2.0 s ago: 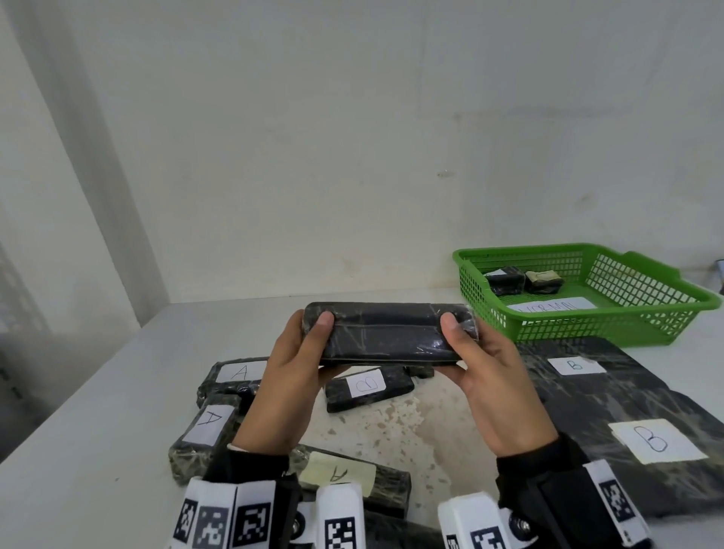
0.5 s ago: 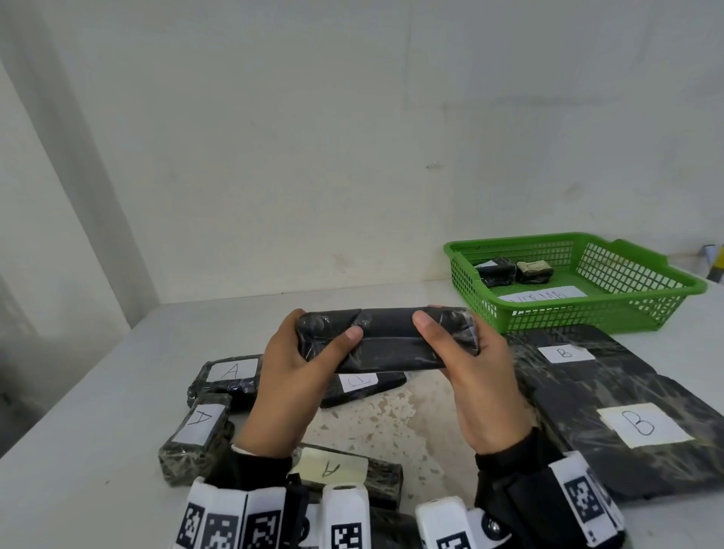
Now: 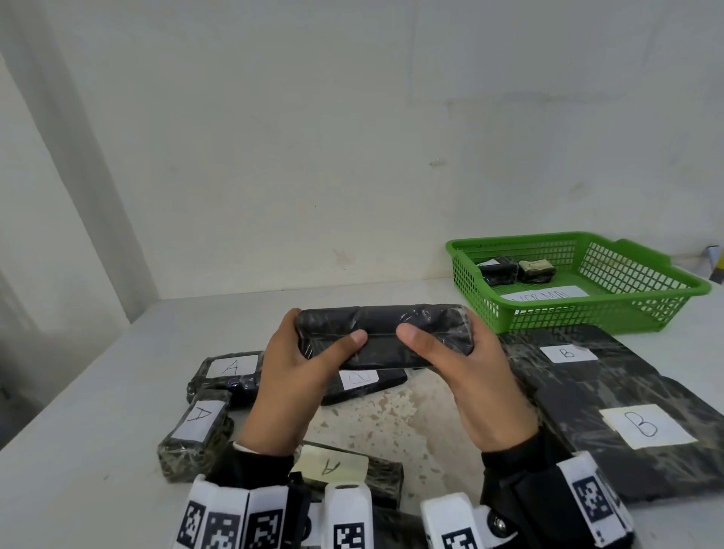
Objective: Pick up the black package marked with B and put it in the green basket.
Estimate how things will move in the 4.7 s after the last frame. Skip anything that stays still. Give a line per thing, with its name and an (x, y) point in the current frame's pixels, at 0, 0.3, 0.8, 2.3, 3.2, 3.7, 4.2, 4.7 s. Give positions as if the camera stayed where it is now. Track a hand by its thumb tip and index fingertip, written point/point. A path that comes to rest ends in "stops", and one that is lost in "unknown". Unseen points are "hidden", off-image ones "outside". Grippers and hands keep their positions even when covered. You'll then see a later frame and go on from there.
large black wrapped package marked B: (385, 336) (384, 337) (379, 334) (397, 341) (391, 324) (377, 326) (385, 315) (386, 310)
left hand: (367, 336)/(342, 322) (368, 344)/(343, 320) (346, 337)/(334, 317) (399, 330)/(362, 320) (342, 315)/(350, 310) (338, 301)/(329, 289) (328, 318)/(342, 317) (334, 325)/(347, 301)
right hand: (398, 338)/(410, 315) (398, 346)/(417, 321) (406, 325)/(409, 309) (414, 335)/(415, 326) (454, 316)/(429, 305) (438, 320)/(416, 312) (446, 311)/(436, 317) (447, 311)/(436, 300)

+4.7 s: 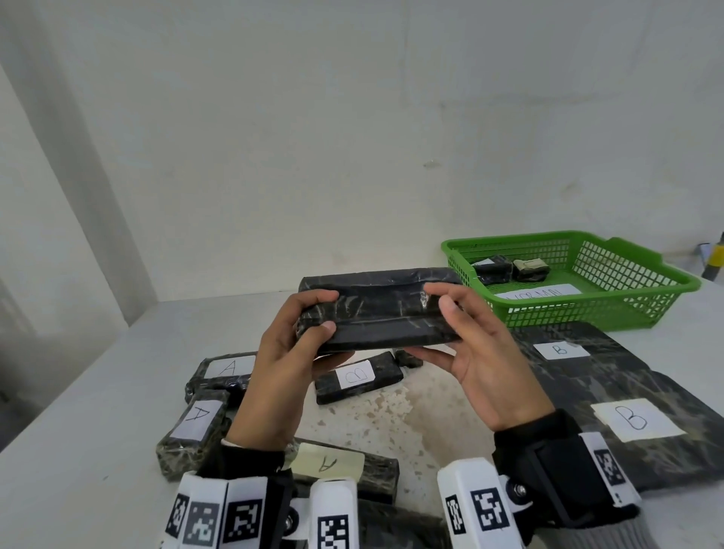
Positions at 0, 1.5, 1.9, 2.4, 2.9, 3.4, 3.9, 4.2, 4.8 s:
large black wrapped package marked B: (380, 309) (389, 339) (392, 349) (393, 348) (384, 339) (386, 321) (375, 325) (385, 328) (383, 333)
left hand: (329, 324)/(342, 301) (333, 302)/(345, 310) (355, 317)/(350, 316) (353, 319)/(355, 314) (334, 310)/(345, 312) (348, 327)/(331, 296) (345, 343)/(343, 310) (322, 292)/(345, 295) (328, 312)/(344, 325)
right hand: (439, 309)/(428, 299) (438, 307)/(461, 327) (419, 316)/(449, 326) (410, 320)/(448, 322) (414, 330)/(439, 309) (423, 329)/(440, 289) (449, 288)/(423, 282) (437, 306)/(427, 297) (447, 299)/(421, 310)

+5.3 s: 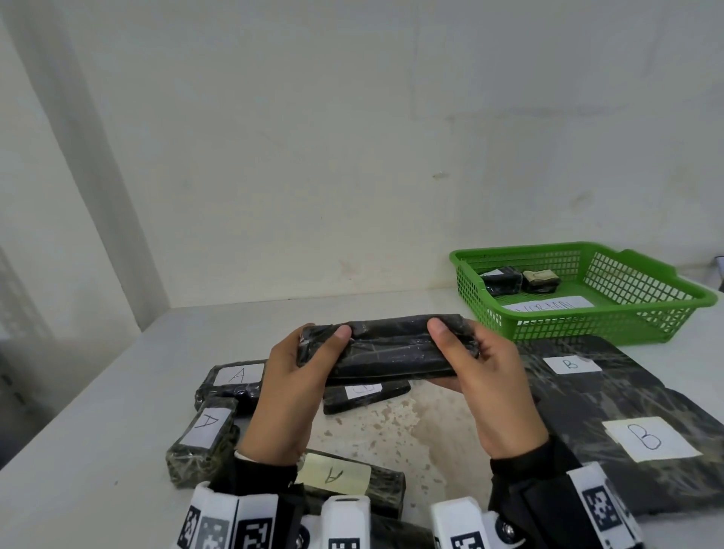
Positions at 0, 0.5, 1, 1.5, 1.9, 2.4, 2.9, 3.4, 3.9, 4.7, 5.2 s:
large black wrapped package marked B: (387, 349) (386, 352) (388, 356) (391, 356) (389, 353) (383, 333) (395, 326) (392, 348) (388, 361) stops
left hand: (342, 329)/(352, 336) (351, 337)/(346, 341) (370, 349)/(345, 344) (371, 340)/(355, 345) (353, 328)/(353, 343) (333, 321)/(336, 316) (349, 323)/(323, 318) (388, 348)/(377, 294) (371, 340)/(378, 340) (373, 379)/(360, 354) (380, 345)/(378, 349)
right hand: (438, 327)/(427, 323) (418, 339)/(420, 333) (407, 347)/(418, 337) (415, 345)/(422, 337) (413, 339)/(420, 330) (485, 297)/(443, 298) (478, 301)/(418, 305) (432, 331)/(394, 310) (424, 321)/(387, 310) (406, 333)/(380, 349) (419, 330)/(372, 339)

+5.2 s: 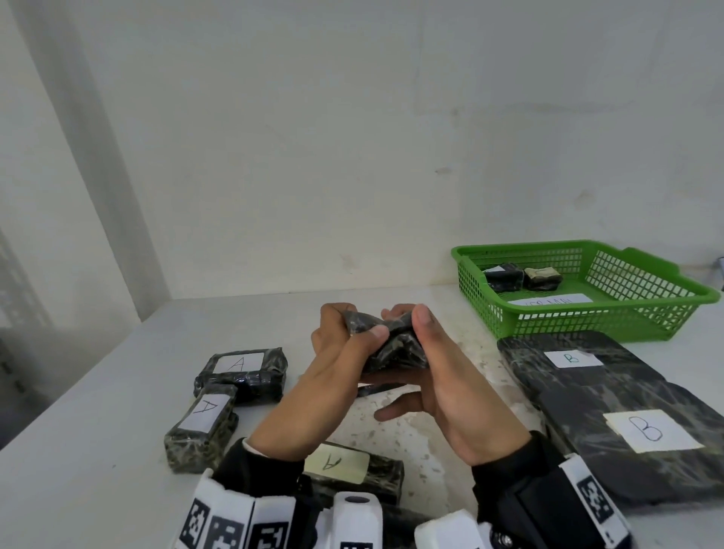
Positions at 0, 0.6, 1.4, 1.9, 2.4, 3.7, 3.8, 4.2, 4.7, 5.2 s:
large black wrapped package marked B: (388, 343) (386, 345) (389, 349) (392, 353) (394, 355) (391, 325) (397, 329) (407, 335) (397, 345) (398, 358)
left hand: (381, 325)/(379, 331) (379, 345)/(366, 340) (383, 337)/(361, 346) (378, 338)/(370, 351) (376, 330)/(369, 347) (394, 361)/(351, 296) (413, 391)/(350, 278) (428, 394)/(410, 309) (391, 320)/(396, 318) (391, 342)/(389, 345)
right hand: (421, 312)/(373, 324) (404, 321)/(375, 331) (417, 315)/(384, 340) (397, 324)/(396, 351) (393, 327)/(393, 348) (414, 332)/(409, 331) (422, 322)/(417, 338) (441, 298)/(403, 325) (418, 308)/(397, 326) (408, 320)/(399, 347)

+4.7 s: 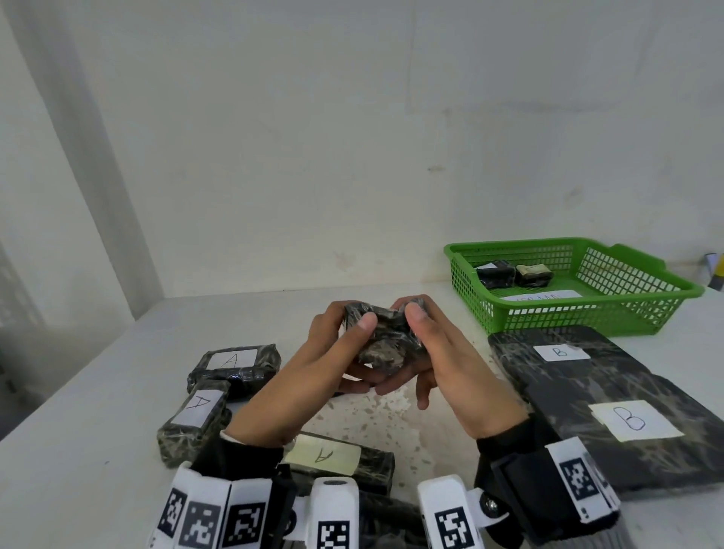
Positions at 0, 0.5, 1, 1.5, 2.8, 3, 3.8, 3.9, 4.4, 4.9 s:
large black wrapped package marked B: (386, 337) (388, 351) (386, 357) (384, 355) (353, 325) (336, 319) (462, 279) (491, 268) (554, 226) (511, 291)
left hand: (379, 313)/(386, 312) (380, 335)/(379, 339) (377, 320)/(382, 344) (383, 312)/(379, 346) (357, 295)/(338, 290) (292, 283)/(301, 284) (436, 271)/(406, 232) (466, 261)/(435, 227) (498, 244)/(458, 227) (479, 289)/(474, 258)
right hand: (406, 301)/(386, 319) (397, 314)/(389, 340) (394, 310)/(390, 346) (405, 298)/(374, 352) (397, 324)/(389, 305) (393, 356)/(387, 315) (521, 267)/(527, 266) (547, 253)/(553, 253) (593, 211)/(593, 219) (543, 274)/(551, 279)

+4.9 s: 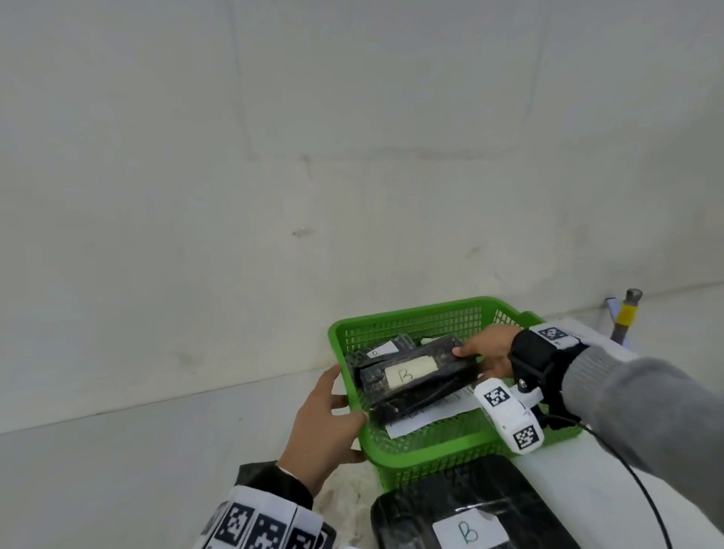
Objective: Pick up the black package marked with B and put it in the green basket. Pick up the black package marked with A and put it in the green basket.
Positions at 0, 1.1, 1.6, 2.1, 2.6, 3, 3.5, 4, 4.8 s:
large black wrapped package marked B: (416, 378) (409, 386) (410, 410) stops
small black wrapped package marked A: hidden hidden (260, 511) (222, 500) outside outside outside outside hidden
left hand: (362, 415)/(355, 366) (321, 412)/(315, 385) (244, 510)/(222, 516) outside/(210, 495) outside outside unknown
right hand: (450, 357)/(461, 362) (448, 351)/(455, 355) (278, 501)/(289, 498) outside/(249, 448) outside outside unknown

